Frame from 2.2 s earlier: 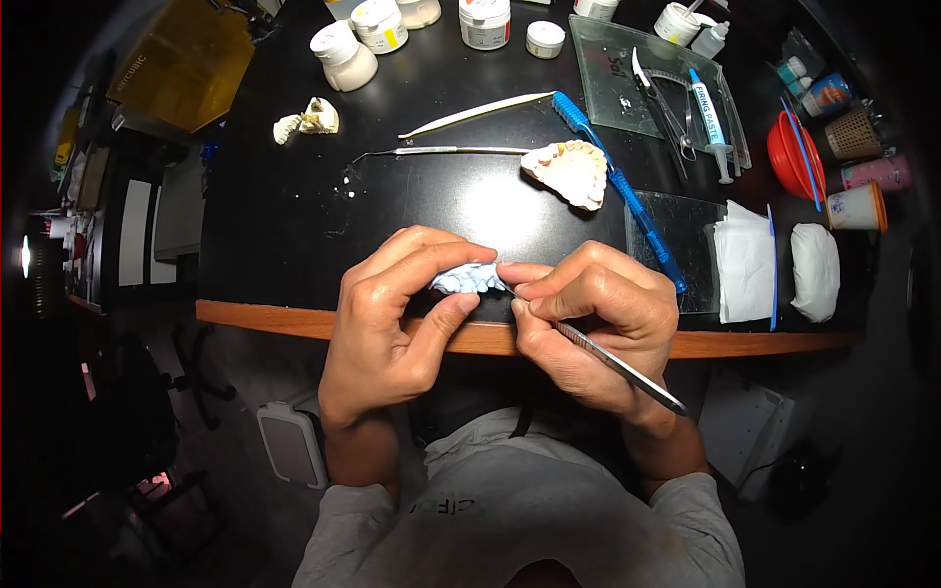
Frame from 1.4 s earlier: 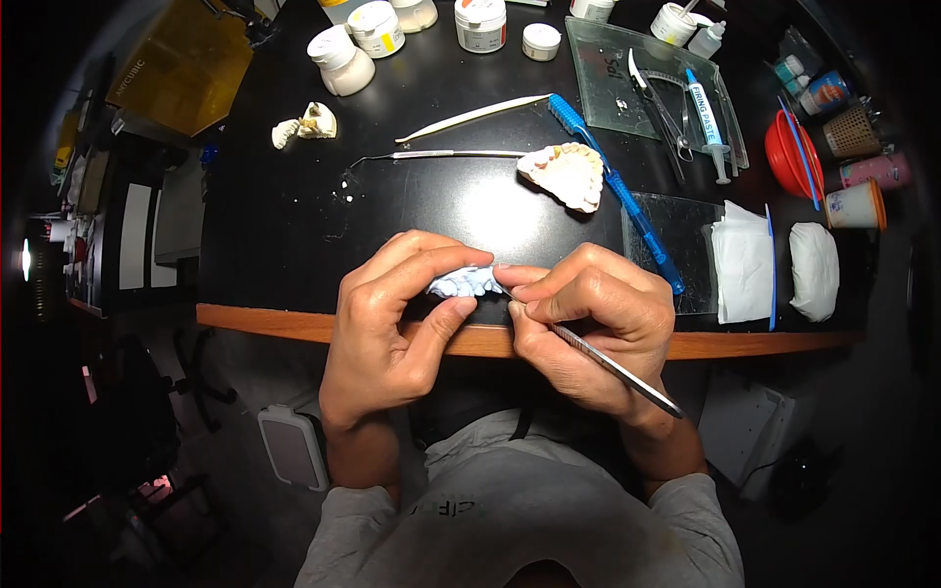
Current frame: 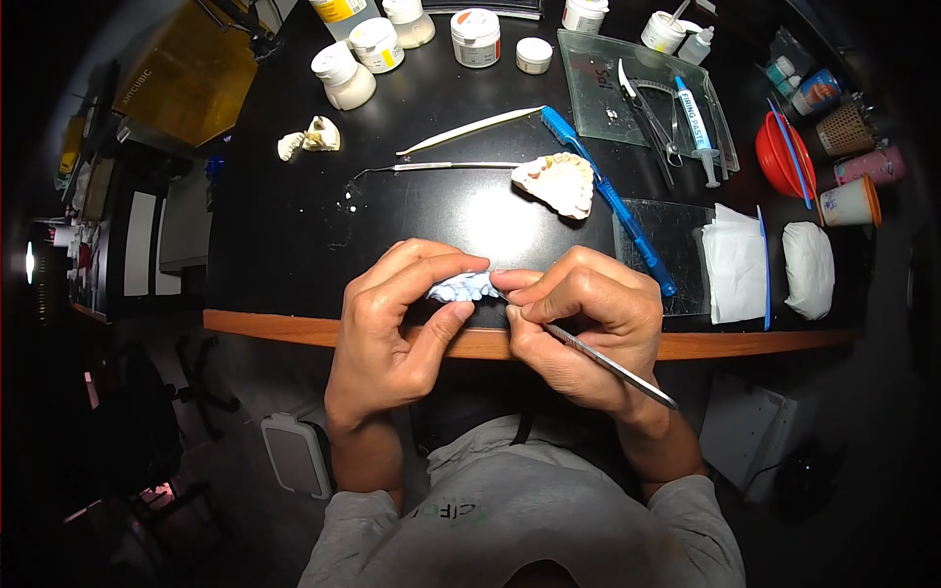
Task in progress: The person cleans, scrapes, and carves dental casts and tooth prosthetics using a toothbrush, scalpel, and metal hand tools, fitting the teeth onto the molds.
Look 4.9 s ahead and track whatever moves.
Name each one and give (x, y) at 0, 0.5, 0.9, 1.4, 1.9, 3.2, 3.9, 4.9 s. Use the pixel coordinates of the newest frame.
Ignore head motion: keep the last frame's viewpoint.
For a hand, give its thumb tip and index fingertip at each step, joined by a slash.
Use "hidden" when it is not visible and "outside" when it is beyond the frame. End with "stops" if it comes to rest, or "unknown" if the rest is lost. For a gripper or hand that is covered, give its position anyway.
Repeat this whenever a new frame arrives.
pale blue dental cast: (465, 288) (463, 288) (458, 277) (439, 257) (419, 244) (399, 259) (440, 245) (396, 248)
steel scalpel: (588, 350) (585, 355) (580, 344) (516, 303) (491, 275) (509, 272) stops
blue toothbrush: (612, 198) (612, 198) (612, 198) (612, 198) (612, 198) (612, 198) (612, 198) (492, 281)
left hand: (465, 305)/(482, 267) (467, 307)/(479, 266) (460, 292)/(469, 254) (429, 244)/(438, 239) (430, 243)/(431, 230) (404, 253)/(398, 237) (423, 265)/(428, 226) (397, 264)/(389, 234)
right hand: (518, 309)/(534, 319) (512, 316)/(526, 319) (521, 314)/(540, 310) (569, 293)/(569, 293) (587, 349)/(583, 330) (529, 319)/(532, 291) (633, 237)/(649, 203) (533, 337)/(520, 305)

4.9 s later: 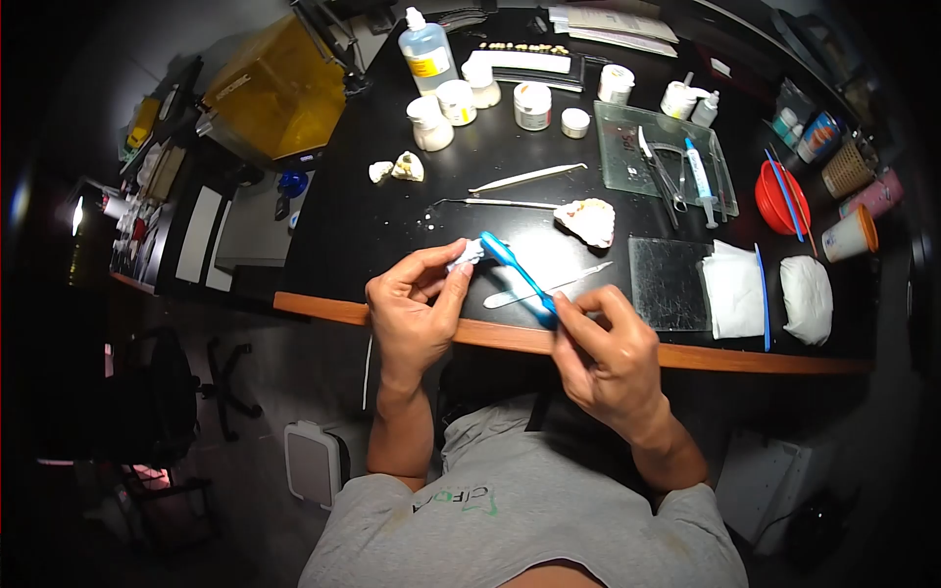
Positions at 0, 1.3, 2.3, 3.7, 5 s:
pale blue dental cast: (468, 254) (472, 249) (472, 257) (467, 251) (499, 229)
left hand: (467, 266)/(464, 243) (462, 270)/(462, 247) (455, 255)/(453, 246) (447, 254)/(442, 244) (477, 215)/(484, 210)
right hand: (564, 330)/(556, 299) (575, 319)/(564, 292) (548, 335)/(543, 297) (570, 346)/(567, 300) (600, 178)/(603, 179)

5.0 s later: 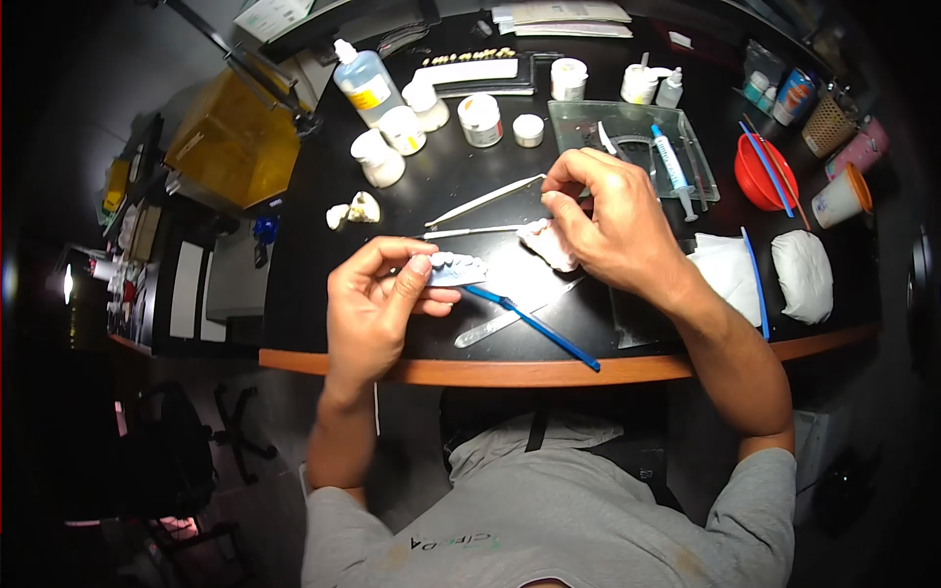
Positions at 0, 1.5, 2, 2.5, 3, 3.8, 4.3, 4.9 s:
pale blue dental cast: (453, 269) (500, 230) (501, 221) (501, 222) (517, 228) (516, 237) (511, 225) (517, 225)
left hand: (426, 259)/(436, 251) (500, 241)/(499, 216) (487, 219)/(493, 207) (488, 231)/(490, 203) (498, 253)/(492, 234) (501, 263)/(508, 203) (507, 259)/(509, 192) (518, 263)/(512, 195)
right hand: (555, 193)/(560, 193) (532, 229)/(528, 220) (524, 240)/(517, 210) (524, 242)/(523, 206) (540, 239)/(537, 213) (539, 244)/(529, 209) (533, 234)/(533, 223) (526, 235)/(532, 230)

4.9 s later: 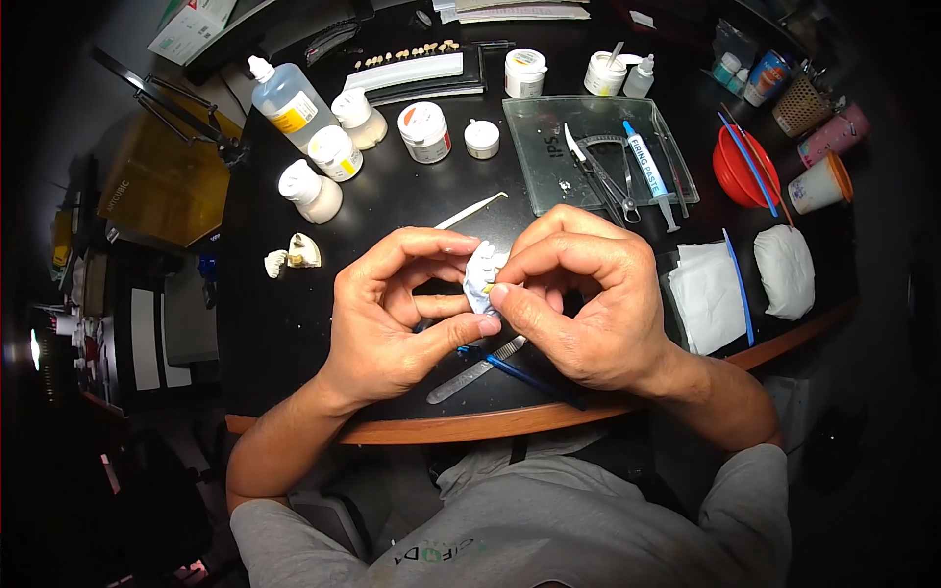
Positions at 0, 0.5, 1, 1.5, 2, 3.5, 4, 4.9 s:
pale blue dental cast: (484, 279) (485, 281) (487, 285) (461, 260) (417, 233) (424, 245) (421, 249) (479, 272)
steel scalpel: (488, 363) (488, 363) (488, 363) (488, 363) (488, 363) (490, 362) (523, 335) (622, 248)
left hand: (488, 324)/(474, 242) (491, 326)/(477, 245) (494, 329)/(477, 251) (474, 299)/(455, 211) (433, 262)/(403, 182) (439, 271)/(388, 209) (444, 265)/(418, 233) (479, 310)/(471, 258)
right hand: (496, 295)/(502, 288) (502, 297)/(509, 294) (506, 297)/(509, 297) (543, 298)/(555, 300) (542, 383)/(553, 371) (530, 358)/(535, 345) (542, 358)/(554, 353) (573, 269)/(593, 224)

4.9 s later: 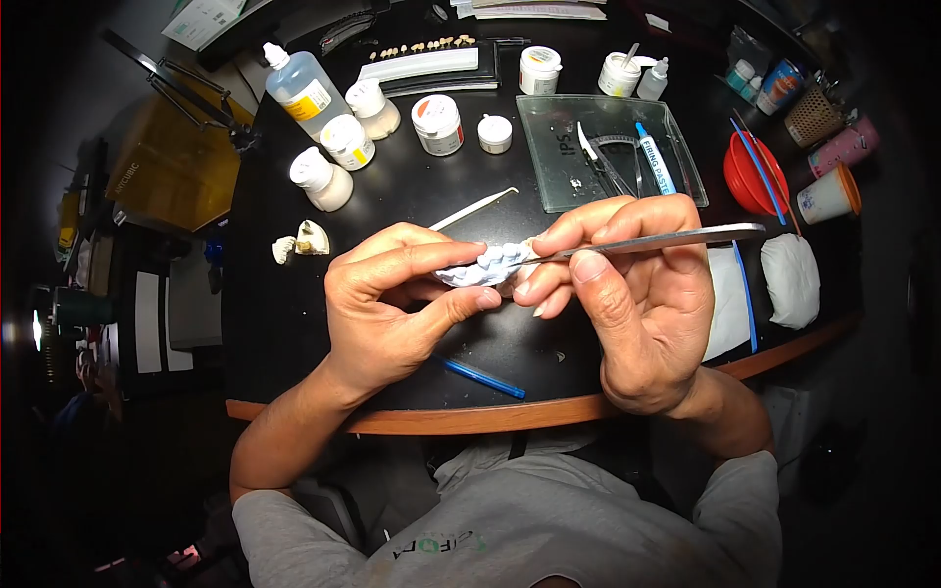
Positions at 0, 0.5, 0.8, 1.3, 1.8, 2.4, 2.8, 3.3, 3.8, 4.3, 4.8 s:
pale blue dental cast: (488, 265) (477, 255) (476, 255) (483, 246) (486, 252) (486, 254) (488, 257) stops
steel scalpel: (632, 245) (626, 271) (601, 308) (604, 351) (582, 371) (584, 372) stops
left hand: (487, 302)/(481, 250) (474, 287)/(471, 239) (470, 288)/(463, 248) (476, 296)/(458, 270) (479, 305)/(465, 283) (481, 302)/(473, 275) (479, 305)/(468, 279) (480, 309)/(463, 288) (480, 306)/(467, 281) stops
right hand: (583, 263)/(604, 220) (557, 272)/(562, 259) (539, 298)/(546, 273) (531, 304)/(543, 293) (519, 321)/(542, 329) (520, 318)/(526, 321) (524, 319)/(544, 327) (524, 321)/(538, 325) (525, 319)/(552, 331) stops

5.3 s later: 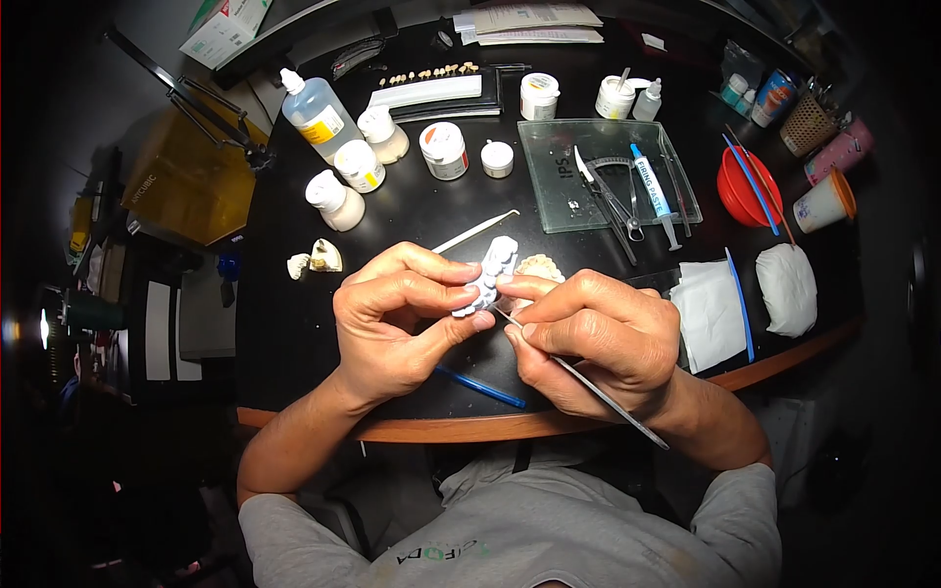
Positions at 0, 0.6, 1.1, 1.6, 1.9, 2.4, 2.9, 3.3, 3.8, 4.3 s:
pale blue dental cast: (490, 276) (492, 279) (491, 281) (489, 279) (482, 278) (482, 277) (483, 278) (488, 278) (494, 283) (496, 302)
steel scalpel: (581, 378) (581, 379) (586, 377) (584, 382) (577, 383) (577, 381) (575, 379) (581, 382) (584, 379) (601, 372)
left hand: (485, 322)/(472, 301) (481, 322)/(471, 302) (481, 324)/(470, 301) (480, 327)/(467, 307) (478, 324)/(472, 306) (476, 323)/(473, 302) (485, 321)/(478, 300) (488, 324)/(478, 303) (484, 325)/(472, 300) (476, 318)/(489, 286)

